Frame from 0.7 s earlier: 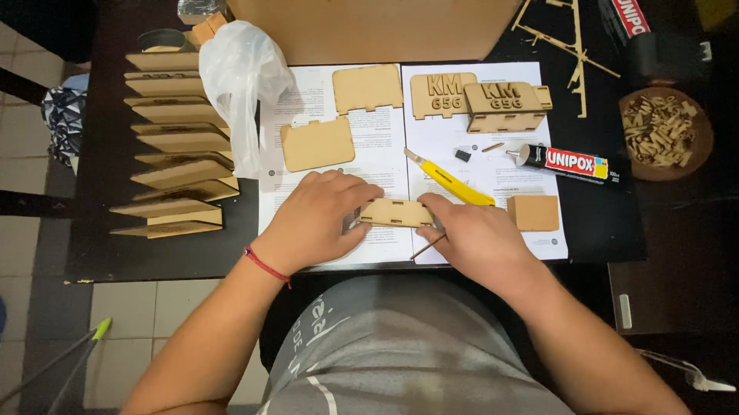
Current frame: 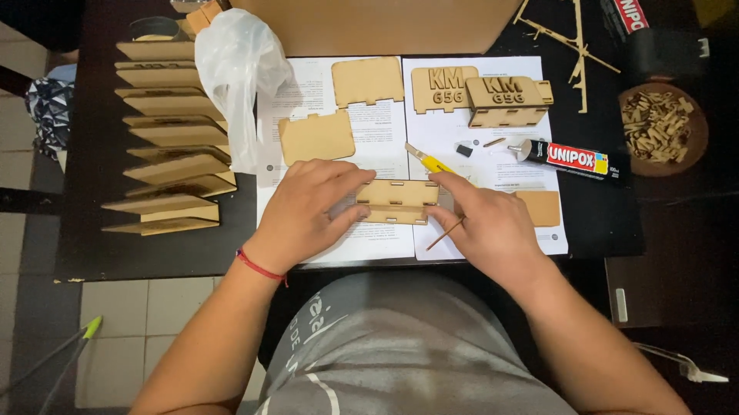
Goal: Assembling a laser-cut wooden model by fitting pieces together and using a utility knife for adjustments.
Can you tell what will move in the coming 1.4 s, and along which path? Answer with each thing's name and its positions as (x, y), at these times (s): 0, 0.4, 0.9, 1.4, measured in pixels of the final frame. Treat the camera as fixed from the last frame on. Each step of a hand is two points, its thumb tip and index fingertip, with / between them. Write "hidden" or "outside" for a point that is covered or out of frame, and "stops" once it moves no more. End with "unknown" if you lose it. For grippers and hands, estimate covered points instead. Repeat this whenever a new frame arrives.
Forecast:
slotted wooden strip: (398, 193) (391, 170) (391, 178) (386, 183)
thin wooden stick: (446, 234) (555, 202) (460, 150) (400, 117)
left hand: (363, 209)/(372, 178) (359, 188)/(363, 157) (360, 190)/(366, 163) (356, 195)/(365, 169)
right hand: (435, 209)/(437, 178) (520, 181)/(459, 150) (482, 152)/(467, 129) (429, 109)/(421, 111)

